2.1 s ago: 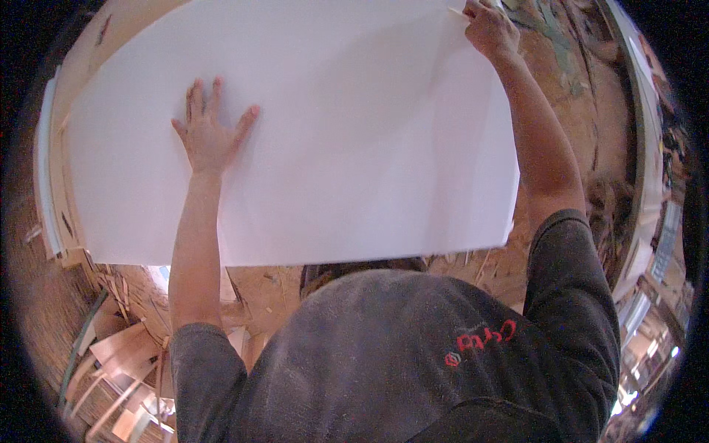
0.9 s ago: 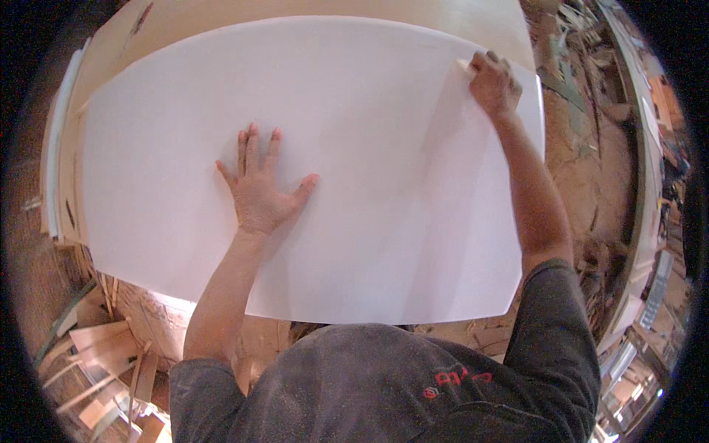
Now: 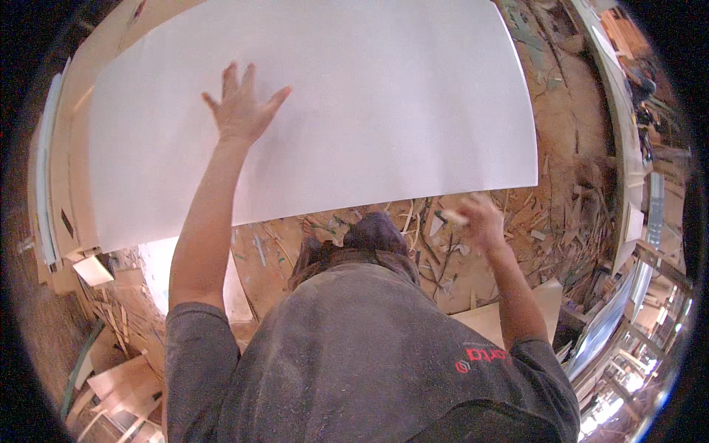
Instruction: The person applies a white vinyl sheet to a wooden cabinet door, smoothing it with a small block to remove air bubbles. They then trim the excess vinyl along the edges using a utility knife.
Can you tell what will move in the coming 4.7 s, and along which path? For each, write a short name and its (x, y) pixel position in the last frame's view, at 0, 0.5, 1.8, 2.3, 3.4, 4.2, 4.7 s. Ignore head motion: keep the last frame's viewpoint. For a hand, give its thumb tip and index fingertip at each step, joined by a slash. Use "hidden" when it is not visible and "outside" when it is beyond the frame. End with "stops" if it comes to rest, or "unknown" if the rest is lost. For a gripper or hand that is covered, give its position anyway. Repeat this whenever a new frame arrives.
small wooden smoothing block: (453, 217) (421, 165) (393, 210) (352, 149) (329, 100) (284, 75) outside
left hand: (285, 94)/(245, 65) (236, 130)/(203, 105) (238, 127)/(208, 100) (188, 163)/(161, 140) (193, 159)/(165, 134) (137, 203)/(115, 194) (141, 202)/(118, 192)
right hand: (465, 214)/(462, 206) (432, 164)/(428, 154) (400, 204)/(404, 199) (370, 148)/(359, 138) (343, 99)/(339, 97) (297, 71)/(293, 68) outside

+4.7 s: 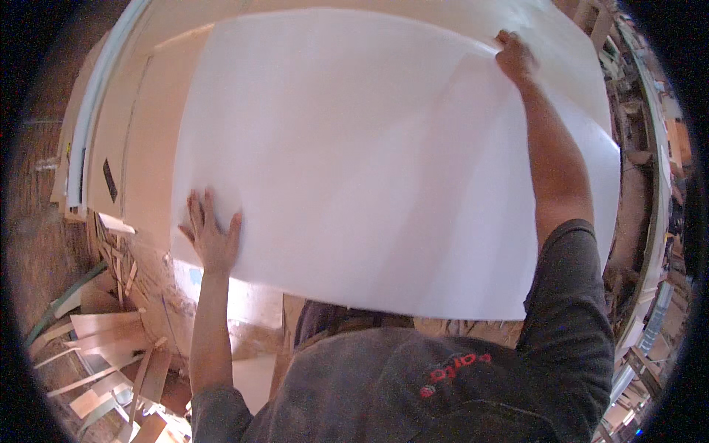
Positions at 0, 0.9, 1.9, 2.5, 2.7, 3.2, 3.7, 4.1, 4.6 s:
small wooden smoothing block: (498, 42) (425, 286) (457, 39) (376, 315) (403, 288) (423, 85) (421, 36) (395, 231) (376, 263)
white vinyl sheet: (382, 166) (382, 166) (382, 166) (382, 166) (375, 172) (364, 162) (337, 171) (361, 187) (375, 171)
left hand: (237, 216)/(204, 193) (221, 218)/(191, 196) (201, 235)/(172, 218) (199, 213)/(175, 200) (190, 211)/(187, 207) (174, 226)/(178, 228) (172, 226)/(175, 230) (175, 206)/(187, 215) (194, 202)/(199, 200)
right hand: (499, 50)/(492, 42) (436, 292)/(433, 287) (467, 47)/(459, 37) (394, 304)/(394, 301) (411, 297)/(409, 290) (435, 90)/(430, 84) (439, 43)/(433, 36) (408, 232)/(403, 229) (395, 265)/(387, 258)

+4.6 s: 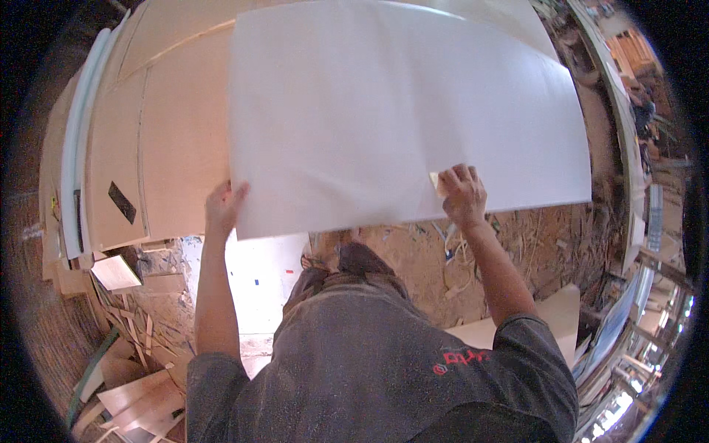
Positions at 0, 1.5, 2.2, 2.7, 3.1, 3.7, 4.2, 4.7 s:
small wooden smoothing block: (438, 183) (416, 259) (410, 67) (403, 17) (427, 173) (409, 167) (374, 18) (384, 32)
white vinyl sheet: (410, 116) (400, 127) (398, 104) (380, 119) (395, 131) (379, 113) stops
left hand: (240, 183)/(237, 186) (239, 182)/(241, 183) (235, 203)/(237, 206) (232, 203)/(233, 201) (238, 190)/(243, 191) (220, 162)/(216, 151) (221, 172)/(212, 156) (222, 164)/(212, 149)
right hand: (453, 180)/(446, 174) (430, 244)/(427, 242) (418, 69)/(418, 65) (414, 18)/(408, 15) (438, 174)/(436, 169) (424, 165)/(415, 159) (377, 16)/(377, 11) (401, 33)/(391, 28)

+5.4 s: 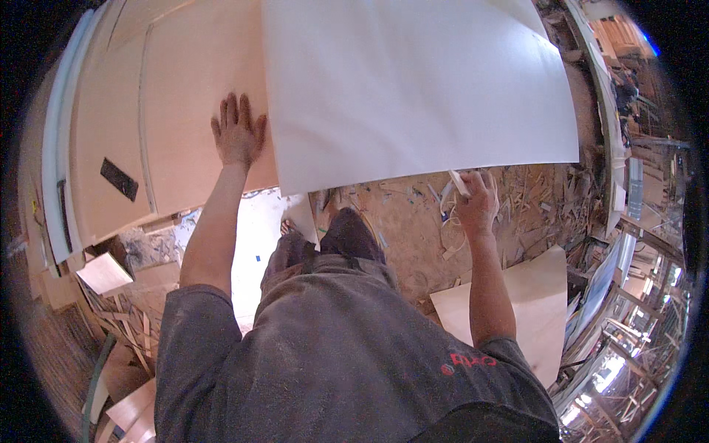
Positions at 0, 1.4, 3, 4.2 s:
small wooden smoothing block: (458, 183) (408, 49) outside (380, 102)
right hand: (462, 190)/(459, 181) (421, 50)/(414, 47) outside (389, 99)/(388, 96)

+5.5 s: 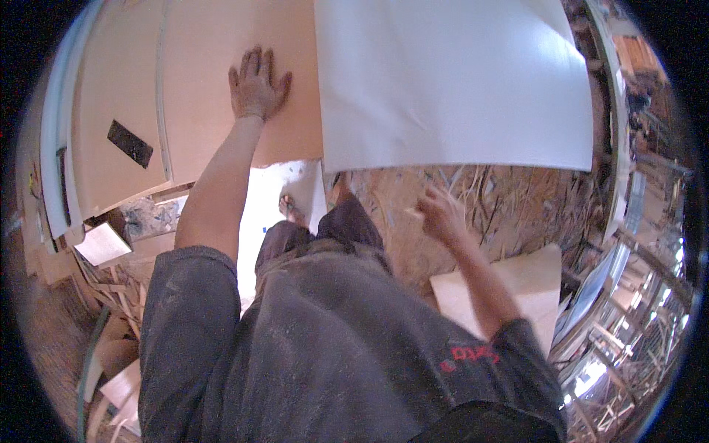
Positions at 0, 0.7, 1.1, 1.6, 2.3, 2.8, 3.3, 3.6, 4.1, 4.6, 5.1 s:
small wooden smoothing block: (414, 213) (388, 63) outside (391, 8) (409, 169) outside outside (370, 40) (389, 189) (346, 63) outside
left hand: (287, 72)/(267, 48) (279, 83)/(261, 56) (283, 83)/(265, 56) (286, 81)/(266, 55) (291, 75)/(271, 51) (287, 93)/(266, 64) (288, 88)/(268, 60) (287, 81)/(267, 53) (246, 85)/(235, 59) (242, 102)/(232, 75) (245, 103)/(230, 74)
right hand: (433, 196)/(428, 193) (398, 58)/(399, 54) outside (405, 10)/(397, 5) (420, 172)/(415, 162) outside outside (383, 39)/(376, 38) (402, 198)/(395, 187) (362, 60)/(356, 56) outside

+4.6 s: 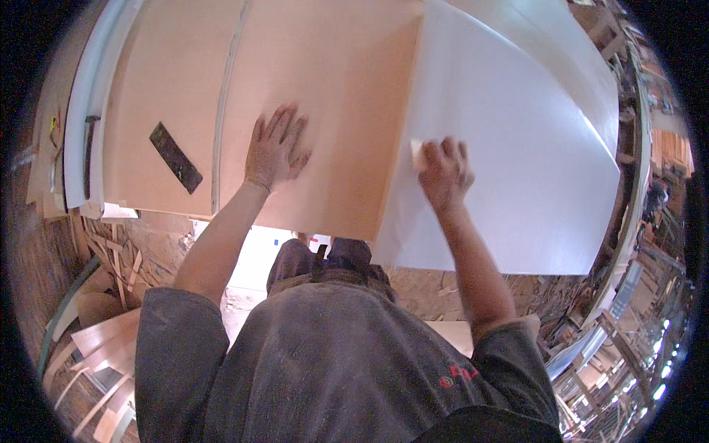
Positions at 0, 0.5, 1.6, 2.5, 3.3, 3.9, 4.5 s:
small wooden smoothing block: (419, 154) (446, 5) (410, 258) (451, 3) (429, 84) (402, 169) (442, 3)
left hand: (306, 149)/(303, 116) (311, 154)/(303, 117) (318, 135)/(309, 100) (313, 153)/(304, 117) (316, 128)/(307, 93) (310, 150)/(303, 112) (309, 154)/(300, 116)
right hand: (434, 156)/(431, 152) (461, 5)/outside (418, 266)/(414, 257) (456, 8)/outside (375, 285)/(372, 280) (418, 172)/(417, 169) (454, 10)/(446, 1)

